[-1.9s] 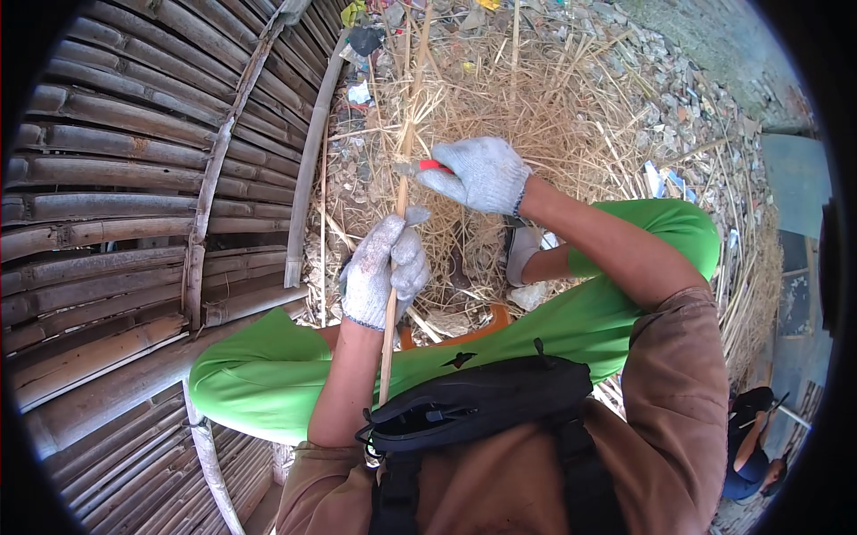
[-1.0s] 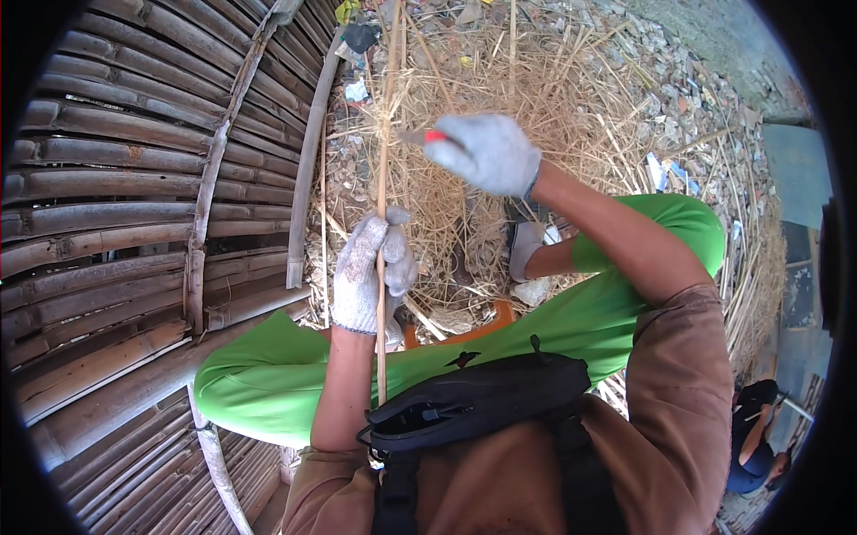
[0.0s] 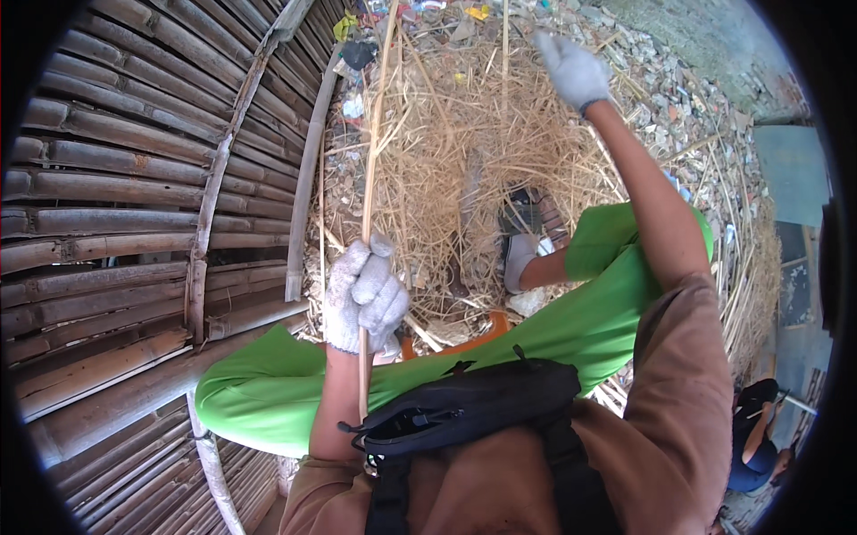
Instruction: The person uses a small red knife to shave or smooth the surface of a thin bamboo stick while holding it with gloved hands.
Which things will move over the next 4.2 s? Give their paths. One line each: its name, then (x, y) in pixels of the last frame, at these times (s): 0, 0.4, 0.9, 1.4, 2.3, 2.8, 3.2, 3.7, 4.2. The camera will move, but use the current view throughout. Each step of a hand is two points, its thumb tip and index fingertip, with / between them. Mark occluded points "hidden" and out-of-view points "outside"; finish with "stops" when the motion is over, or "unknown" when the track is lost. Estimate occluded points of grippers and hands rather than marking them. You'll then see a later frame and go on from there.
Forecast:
thin bamboo stick: (368, 201) (386, 211) (404, 208) (383, 204) (403, 196) (429, 198) (347, 188) (409, 185) (356, 188)
small red knife: (417, 162) (405, 178) (522, 58) (428, 163) (465, 76) (470, 103) (592, 44) (444, 117) (566, 39)
left hand: (357, 247)/(384, 248) (367, 243)/(392, 240) (377, 261)/(407, 267) (361, 249)/(397, 236) (386, 252)/(420, 237) (407, 259)/(430, 254) (343, 241)/(370, 238) (387, 254)/(416, 260) (363, 237)/(389, 234)
right hand: (532, 42)/(545, 55) (404, 197)/(428, 182) (502, 60)/(520, 76) (419, 184)/(441, 165) (449, 78)/(461, 86) (461, 114)/(478, 115) (579, 46)/(593, 56) (423, 138)/(434, 139) (562, 48)/(575, 51)

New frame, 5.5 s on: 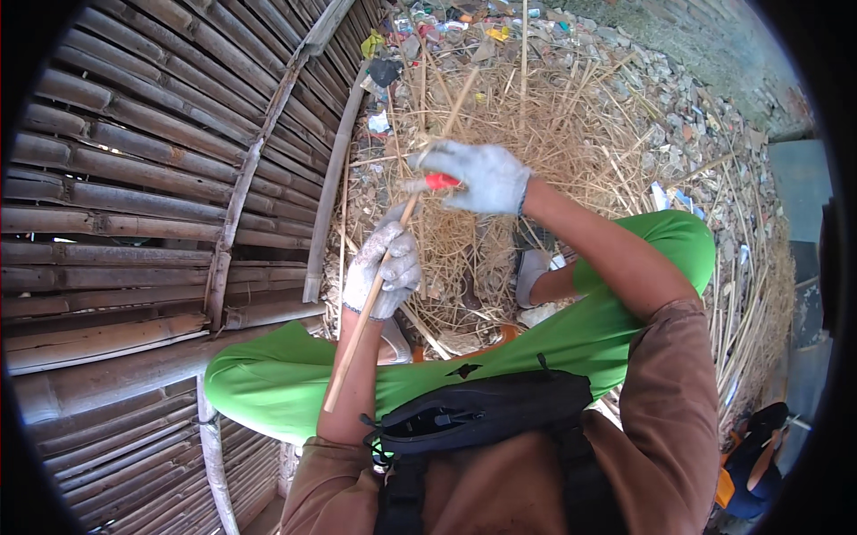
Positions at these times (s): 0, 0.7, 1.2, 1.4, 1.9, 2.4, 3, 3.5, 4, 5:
thin bamboo stick: (403, 225) (320, 199) (258, 133) (151, 128) (410, 156) (450, 242) (403, 276) (431, 245) (428, 240) (423, 225)
small red knife: (437, 181) (460, 177) (382, 137) (494, 40) (589, 86) (514, 108) (479, 123) (458, 192) stops
left hand: (387, 227)/(405, 207) (273, 209)/(284, 188) (290, 139)/(298, 125) (84, 58)/(124, 30) (427, 91)/(451, 100) (449, 248)/(461, 244) (391, 319)/(406, 314) (426, 255)/(443, 256) (425, 242)/(440, 249) (423, 225)/(433, 239)
right hand: (450, 185)/(429, 157) (461, 188)/(451, 170) (377, 161)/(373, 130) (477, 53)/(473, 14) (568, 95)/(578, 80) (484, 118)/(489, 135) (479, 133)/(487, 134) (471, 207)/(469, 190) (462, 206)/(484, 201) (457, 209)/(475, 201)

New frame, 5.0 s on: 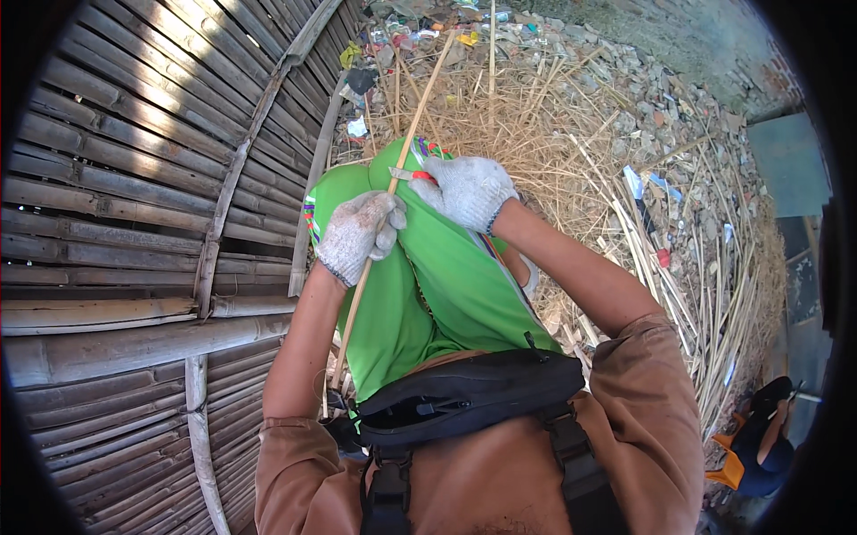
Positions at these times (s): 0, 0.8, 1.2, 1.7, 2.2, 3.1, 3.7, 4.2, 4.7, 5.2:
thin bamboo stick: (388, 201) (359, 274) (366, 267) (382, 198) (363, 250) (337, 324) (382, 212) (384, 203) (360, 261) (385, 206)
left hand: (388, 201)/(399, 213) (335, 347)/(353, 352) (350, 319)/(366, 325) (382, 197)/(396, 209) (349, 297)/(364, 309) (324, 440)/(329, 434) (376, 236)/(385, 244) (382, 204)/(395, 212) (346, 292)/(363, 303) (388, 192)/(400, 201)

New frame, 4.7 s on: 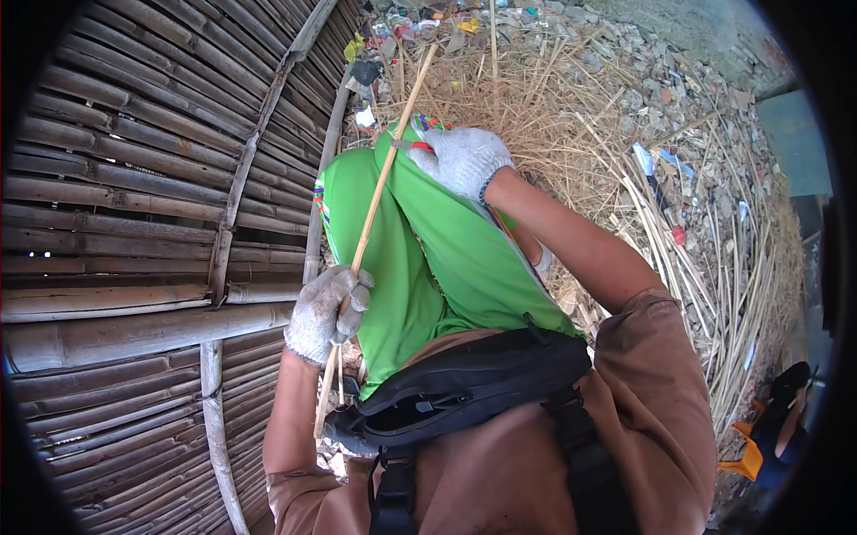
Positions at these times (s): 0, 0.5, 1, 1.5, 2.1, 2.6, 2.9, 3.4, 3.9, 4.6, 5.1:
thin bamboo stick: (364, 237) (388, 184) (378, 211) (354, 286) (381, 200) (356, 263) (352, 296) (383, 188) (363, 235) (343, 293) (367, 208)
left hand: (351, 267)/(369, 278) (391, 171)/(403, 179) (370, 225)/(386, 236) (327, 361)/(346, 374) (373, 215)/(385, 227) (332, 324)/(351, 334) (327, 379)/(345, 385) (384, 183)/(395, 196) (354, 258)/(363, 273) (325, 379)/(330, 381) (367, 215)/(361, 218)

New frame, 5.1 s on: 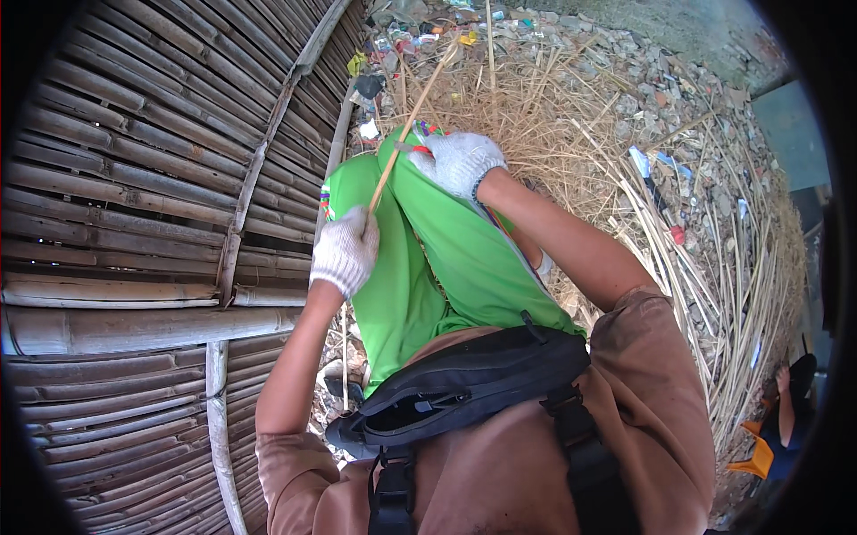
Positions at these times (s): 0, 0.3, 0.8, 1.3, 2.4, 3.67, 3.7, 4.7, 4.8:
thin bamboo stick: (371, 211) (377, 196) (358, 242) (347, 284) (376, 199) (364, 238) (368, 227) (355, 272) (355, 283)
left hand: (370, 218)/(365, 222) (386, 186)/(378, 191) (356, 254)/(353, 255) (330, 354)/(329, 344) (379, 196)/(383, 211) (361, 254)/(369, 260) (366, 238)/(373, 246) (345, 322)/(347, 316) (340, 351)/(340, 341)

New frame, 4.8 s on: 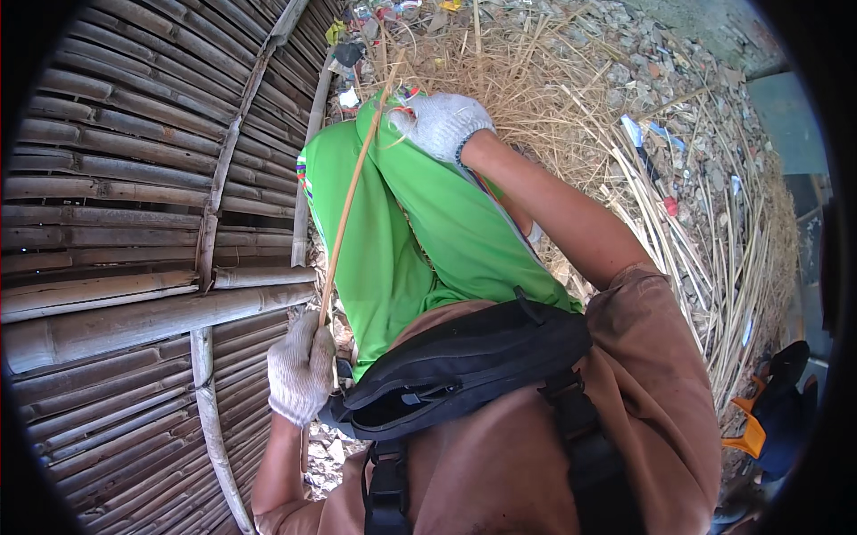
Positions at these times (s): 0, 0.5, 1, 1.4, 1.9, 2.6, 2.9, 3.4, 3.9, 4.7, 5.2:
thin bamboo stick: (335, 257) (345, 205) (354, 178) (337, 238) (341, 225) (357, 184) (351, 208) (334, 274) (356, 197) (343, 219) (337, 269)
left hand: (323, 331)/(323, 320) (341, 230)/(343, 231) (357, 181)/(356, 182) (327, 298)/(330, 296) (338, 260)/(339, 257) (358, 194)/(354, 190) (348, 232)/(347, 225) (324, 359)/(325, 347) (355, 213)/(367, 213) (336, 251)/(347, 251) (323, 347)/(334, 345)

